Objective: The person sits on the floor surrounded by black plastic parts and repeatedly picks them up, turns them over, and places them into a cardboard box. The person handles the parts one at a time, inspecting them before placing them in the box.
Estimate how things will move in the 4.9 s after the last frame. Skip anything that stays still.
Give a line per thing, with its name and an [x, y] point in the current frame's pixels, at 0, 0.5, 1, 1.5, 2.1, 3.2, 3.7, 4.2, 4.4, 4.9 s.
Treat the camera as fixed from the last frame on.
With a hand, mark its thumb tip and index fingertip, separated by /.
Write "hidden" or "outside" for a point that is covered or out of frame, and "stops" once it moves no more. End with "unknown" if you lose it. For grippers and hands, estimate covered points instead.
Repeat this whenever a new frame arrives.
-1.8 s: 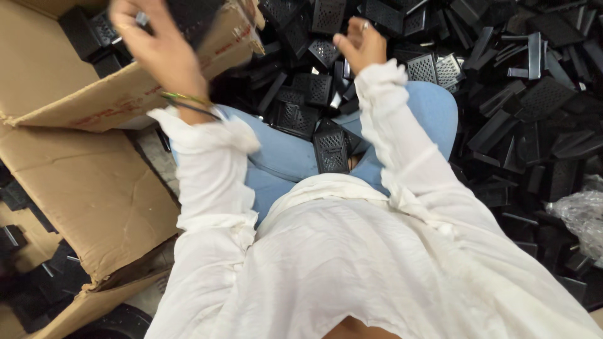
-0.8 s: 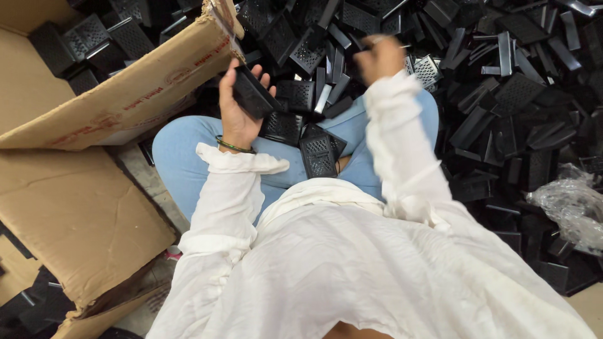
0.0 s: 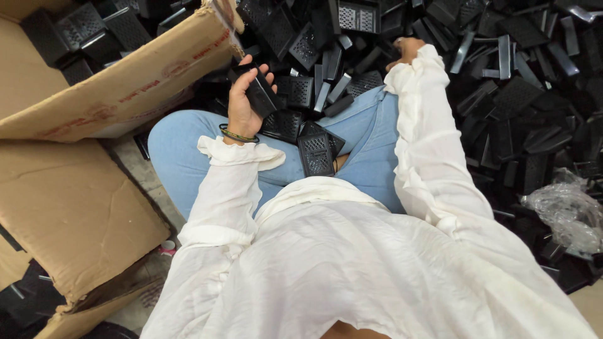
black plastic grater box: [258, 90] [252, 88] [275, 120] [271, 81] [272, 93] [277, 95] [276, 96] [269, 97] [261, 94] [230, 74]
black perforated plastic lid: [388, 52] [335, 79] [282, 65] hidden hidden hidden hidden hidden hidden hidden
left hand: [251, 71]/[250, 56] [245, 74]/[244, 54] [252, 67]/[288, 86] [261, 73]/[270, 58] [218, 67]/[262, 53] [244, 71]/[264, 55] [247, 74]/[265, 58] [261, 73]/[263, 54] [242, 69]/[254, 49] [243, 62]/[190, 50]
right hand: [390, 71]/[397, 50] [325, 64]/[332, 41] [315, 71]/[314, 64] [296, 105]/[287, 82] [272, 115]/[276, 87] [275, 114]/[279, 91] [275, 114]/[279, 91] [281, 101]/[279, 81] [288, 98]/[281, 91] [296, 94]/[296, 83]

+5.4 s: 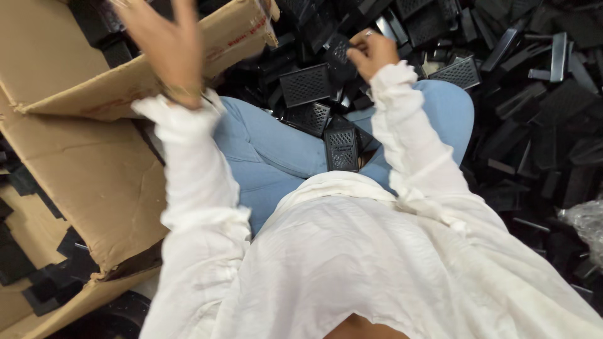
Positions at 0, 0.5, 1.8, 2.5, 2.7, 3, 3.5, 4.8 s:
black plastic grater box: hidden hidden [303, 75] [312, 51] [295, 31] [169, 13] hidden hidden
black plastic grater box: hidden hidden hidden hidden hidden [300, 13] [288, 70] [301, 78]
left hand: [197, 5]/outside [326, 15]/outside [270, 61]/[291, 44] [317, 85]/[313, 72] [298, 67]/[287, 62] outside [282, 55]/[269, 26] [263, 54]/[298, 46]
right hand: [349, 52]/[352, 42] [341, 100]/[356, 76] [300, 102]/[305, 72] [338, 73]/[331, 62] [334, 58]/[329, 47] [303, 25]/[298, 15] [312, 77]/[307, 66] [298, 100]/[304, 71]

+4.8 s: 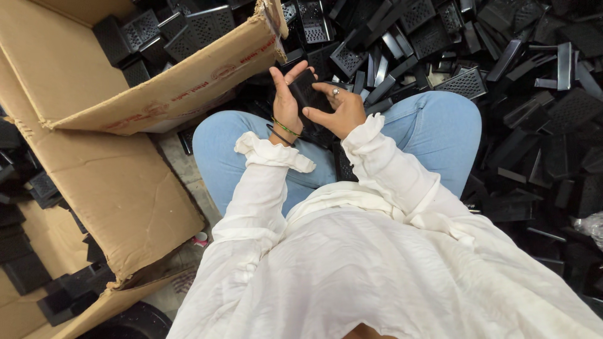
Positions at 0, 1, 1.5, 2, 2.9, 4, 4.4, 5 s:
black plastic grater box: [309, 92] [304, 95] [311, 71] hidden hidden hidden hidden hidden
black plastic grater box: hidden hidden hidden [314, 125] [287, 94] [290, 93] [291, 93] [319, 73]
left hand: [273, 70]/[306, 62] [303, 79]/[298, 57] [315, 71]/[307, 62] [281, 48]/[252, 32] [278, 72]/[275, 62] [281, 70]/[280, 57] [283, 72]/[279, 57] [309, 78]/[311, 72]
right hand: [306, 113]/[311, 85] [316, 104]/[317, 81] [341, 80]/[343, 67] [327, 120]/[330, 111] [350, 156]/[361, 128] [417, 90]/[418, 94] [391, 81]/[397, 71] [320, 82]/[333, 56]

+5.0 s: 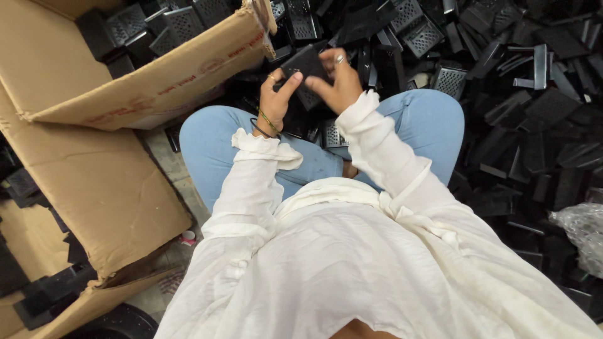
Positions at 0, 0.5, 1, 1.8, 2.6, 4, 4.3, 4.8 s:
black plastic grater box: [305, 72] [291, 90] [290, 91] [222, 14] hidden hidden hidden hidden
black plastic grater box: hidden [328, 69] [328, 69] [324, 74] [287, 102] [287, 105] [284, 102] [263, 102]
black perforated plastic lid: hidden hidden hidden hidden hidden hidden [471, 33] [309, 92]
left hand: [296, 77]/[298, 71] [242, 65]/[282, 52] [291, 75]/[286, 57] outside/[216, 7] [281, 71]/[284, 57] [288, 81]/[286, 70] [283, 80]/[280, 69] [258, 71]/[261, 69]
right hand: [307, 81]/[320, 55] [295, 112]/[300, 85] [291, 118]/[297, 91] [335, 60]/[341, 44] [396, 62]/[402, 52] [457, 50]/[484, 16] [465, 49]/[485, 24] [332, 109]/[326, 80]

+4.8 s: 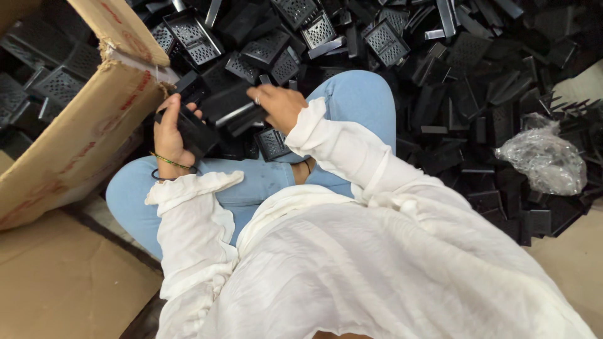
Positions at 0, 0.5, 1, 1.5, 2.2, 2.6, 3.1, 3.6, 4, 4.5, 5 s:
black perforated plastic lid: hidden hidden [385, 28] [241, 83] [241, 83] [241, 83] [241, 83] [241, 83] hidden hidden hidden
black perforated plastic lid: hidden hidden hidden hidden [318, 53] [233, 110] [233, 110] [233, 110] [233, 110] hidden hidden
black perforated plastic lid: hidden hidden hidden hidden hidden hidden [424, 73] [313, 100] [254, 99] stops
left hand: [173, 100]/[177, 96] [195, 100]/[191, 94] [193, 101]/[189, 94] [180, 96]/[181, 93] [174, 89]/[177, 88] [175, 85]/[182, 85] [164, 87]/[171, 86] [159, 91]/[165, 90] [161, 94]/[168, 90] [168, 92]/[170, 89] [170, 92]/[172, 90]
right hand: [263, 115]/[246, 89] [399, 21]/outside [372, 44]/[381, 13] [304, 80]/[309, 54] [328, 81]/[331, 66] [405, 99]/[410, 89] [412, 94]/[419, 66] [293, 102]/[289, 96] [333, 74]/[331, 57] [413, 117]/[448, 86] [407, 57]/[438, 46]

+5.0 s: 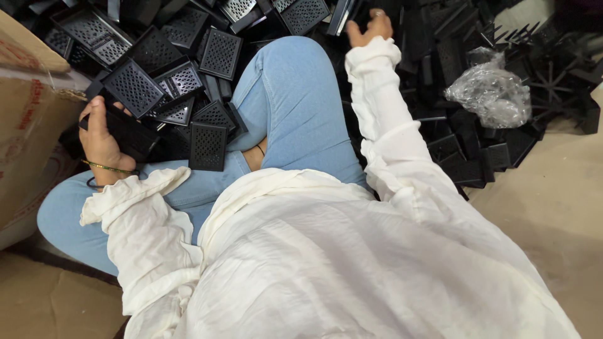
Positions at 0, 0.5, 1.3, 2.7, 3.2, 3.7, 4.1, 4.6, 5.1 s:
black plastic grater box: [127, 134] [129, 133] [133, 131] [118, 131] [116, 164] [207, 175] [208, 167] [179, 125] [132, 124]
black tray with metal grater: hidden hidden outside [218, 76] [218, 76] [218, 76] [218, 76] [218, 76] hidden
black perforated plastic lid: hidden hidden hidden hidden hidden hidden hidden [344, 62] [242, 57]
left hand: [95, 98]/[99, 95] [98, 101]/[100, 99] [108, 101]/[109, 99] [81, 99]/[89, 95] [121, 139]/[106, 124] [237, 162]/[242, 147] [237, 169]/[231, 151] [195, 116]/[181, 107] [94, 91]/[104, 83]
right hand: [344, 13]/outside [350, 26]/outside [332, 4]/outside [402, 69]/[412, 52] [353, 99]/[362, 76] [392, 88]/[399, 54] [356, 86]/[364, 45] [348, 79]/[348, 49] [269, 67]/[263, 37]

